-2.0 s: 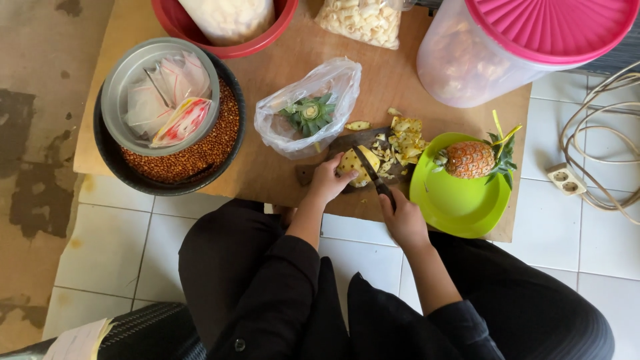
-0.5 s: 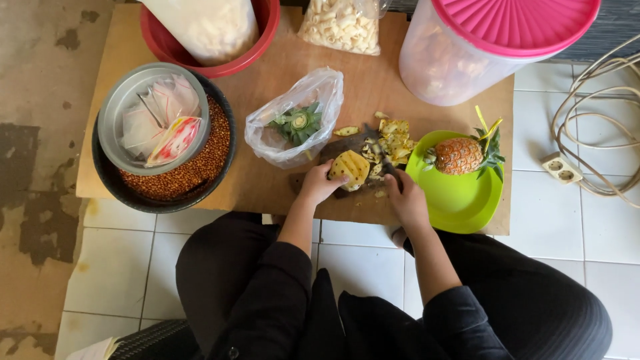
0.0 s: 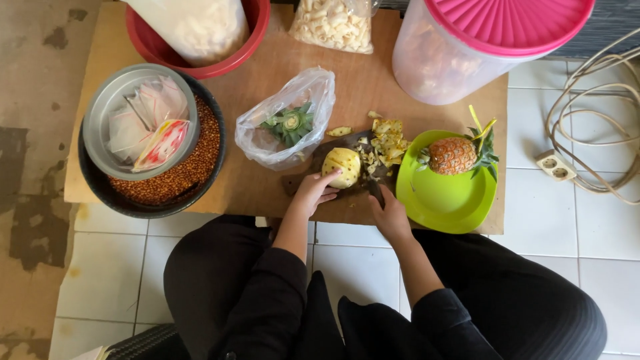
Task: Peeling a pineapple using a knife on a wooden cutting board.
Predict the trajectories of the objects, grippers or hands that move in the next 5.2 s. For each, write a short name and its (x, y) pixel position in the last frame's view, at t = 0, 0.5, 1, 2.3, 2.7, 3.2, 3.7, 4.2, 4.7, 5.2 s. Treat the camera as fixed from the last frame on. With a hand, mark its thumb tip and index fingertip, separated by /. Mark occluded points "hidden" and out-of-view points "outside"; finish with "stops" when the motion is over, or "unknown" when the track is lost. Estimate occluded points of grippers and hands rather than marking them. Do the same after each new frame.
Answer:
black-handled knife: (372, 183) (376, 189) (380, 181) (354, 183) (357, 184) (368, 182) (361, 173) (358, 174) (364, 180) (366, 180)
left hand: (345, 168)/(328, 173) (351, 186)/(333, 169) (350, 179)/(323, 161) (351, 183)/(330, 163) (351, 183)/(331, 163) (351, 183)/(327, 162) stops
right hand: (368, 195)/(381, 187) (377, 205)/(387, 194) (384, 206)/(393, 192) (357, 210)/(356, 186) (361, 208)/(359, 187) (380, 206)/(378, 187) (370, 191)/(368, 175) (368, 191)/(365, 176) (376, 194)/(371, 179) (387, 193)/(378, 180)

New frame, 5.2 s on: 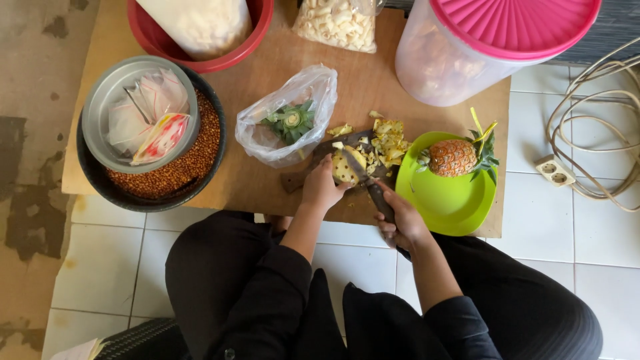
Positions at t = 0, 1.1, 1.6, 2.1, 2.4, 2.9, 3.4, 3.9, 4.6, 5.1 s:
black-handled knife: (366, 180) (363, 185) (361, 169) (370, 176) (380, 167) (378, 183) (375, 179) (366, 163) (377, 171) (376, 176)
left hand: (350, 184)/(329, 157) (357, 186)/(340, 159) (359, 177)/(340, 158) (360, 183)/(340, 158) (359, 186)/(340, 157) (359, 185)/(337, 156) (359, 185)/(338, 156) (362, 188)/(340, 159) (358, 185)/(340, 157) (364, 186)/(343, 159)
right hand: (387, 193)/(378, 179) (368, 207)/(366, 185) (373, 196)/(357, 177) (387, 208)/(369, 190) (383, 191)/(379, 172) (383, 203)/(383, 182) (381, 201)/(381, 180) (368, 175)/(368, 160) (384, 184)/(382, 172) (386, 184)/(382, 174)

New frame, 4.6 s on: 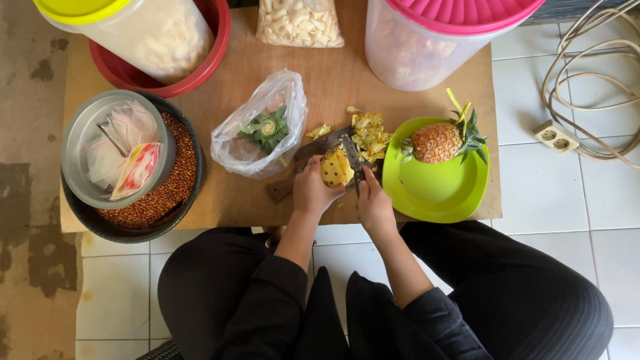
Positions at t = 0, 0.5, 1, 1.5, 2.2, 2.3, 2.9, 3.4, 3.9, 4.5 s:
black-handled knife: (357, 169) (359, 173) (361, 179) (360, 177) (359, 181) (364, 170) (368, 185) (342, 199) (337, 192) (336, 193)
right hand: (365, 182)/(363, 169) (369, 181)/(366, 171) (375, 196)/(371, 183) (373, 193)/(370, 180) (376, 192)/(369, 197) (379, 187)/(366, 177) (370, 203)/(371, 177) (352, 225)/(345, 203) (343, 217)/(336, 196) (345, 218)/(337, 198)

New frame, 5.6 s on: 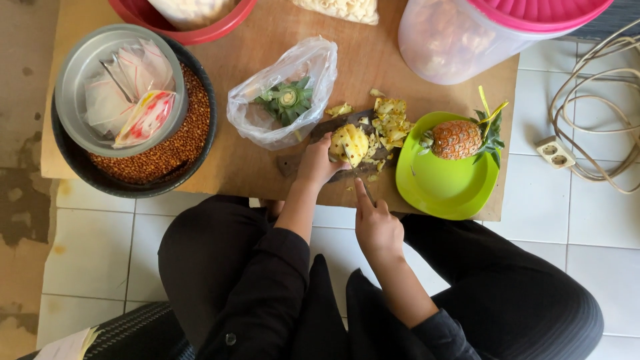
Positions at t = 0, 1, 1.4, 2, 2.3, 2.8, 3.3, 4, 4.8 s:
black-handled knife: (356, 175) (374, 168) (358, 165) (357, 161) (357, 165) (356, 161) (355, 157) (391, 151) (365, 168)
right hand: (361, 204)/(357, 181) (383, 200)/(385, 186) (366, 191)/(368, 181) (364, 189)/(364, 178) (363, 194)/(365, 183) (364, 189)/(366, 181) (363, 181)/(364, 173) (396, 176)/(384, 178) (373, 197)/(373, 170)

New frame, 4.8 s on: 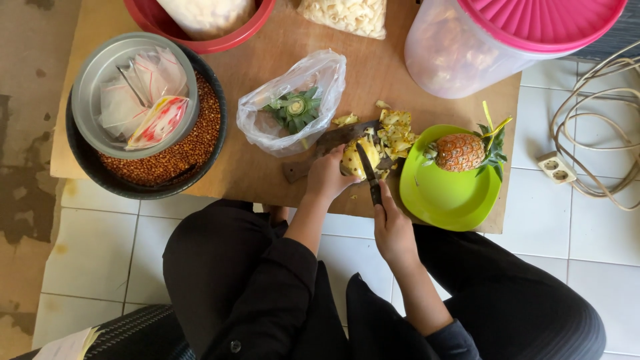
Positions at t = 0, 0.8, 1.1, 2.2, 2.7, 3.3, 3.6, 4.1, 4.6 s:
black-handled knife: (371, 178) (368, 177) (368, 177) (369, 181) (367, 177) (376, 181) (375, 183) (375, 177) (395, 178)
right hand: (378, 207)/(379, 180) (368, 213)/(375, 186) (374, 210)/(377, 183) (374, 213)/(380, 188) (373, 202)/(374, 179) (397, 198)/(388, 184) (386, 214)/(384, 189) (388, 210)/(377, 187) (397, 202)/(406, 180)

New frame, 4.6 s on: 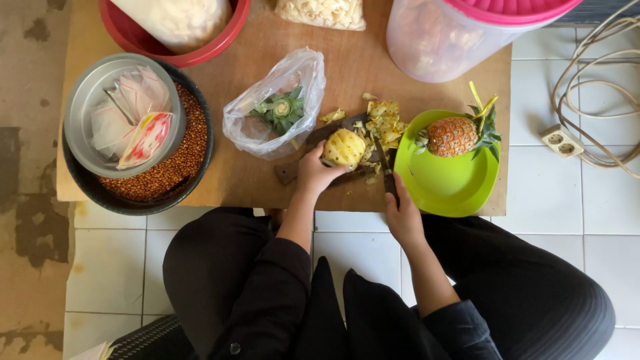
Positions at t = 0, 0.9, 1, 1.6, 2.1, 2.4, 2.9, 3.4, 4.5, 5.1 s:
peeled yellow pineapple: (344, 149) (335, 144) (335, 144) (335, 143) (335, 142) (334, 140) stops
black-handled knife: (386, 171) (354, 187) (353, 186) (349, 185) (344, 178) (343, 173) (354, 167) (353, 165) (350, 164) (348, 163)
left hand: (349, 170)/(323, 143) (334, 148)/(317, 134) (335, 148)/(317, 133) (332, 144)/(317, 130) stops
right hand: (389, 195)/(398, 172) (359, 220)/(363, 191) (358, 221)/(362, 192) (349, 217)/(355, 189) (346, 212)/(353, 184) (348, 207)/(352, 178) (358, 199)/(362, 173) (361, 191)/(362, 168) (358, 188)/(358, 165) (354, 186)/(356, 163)

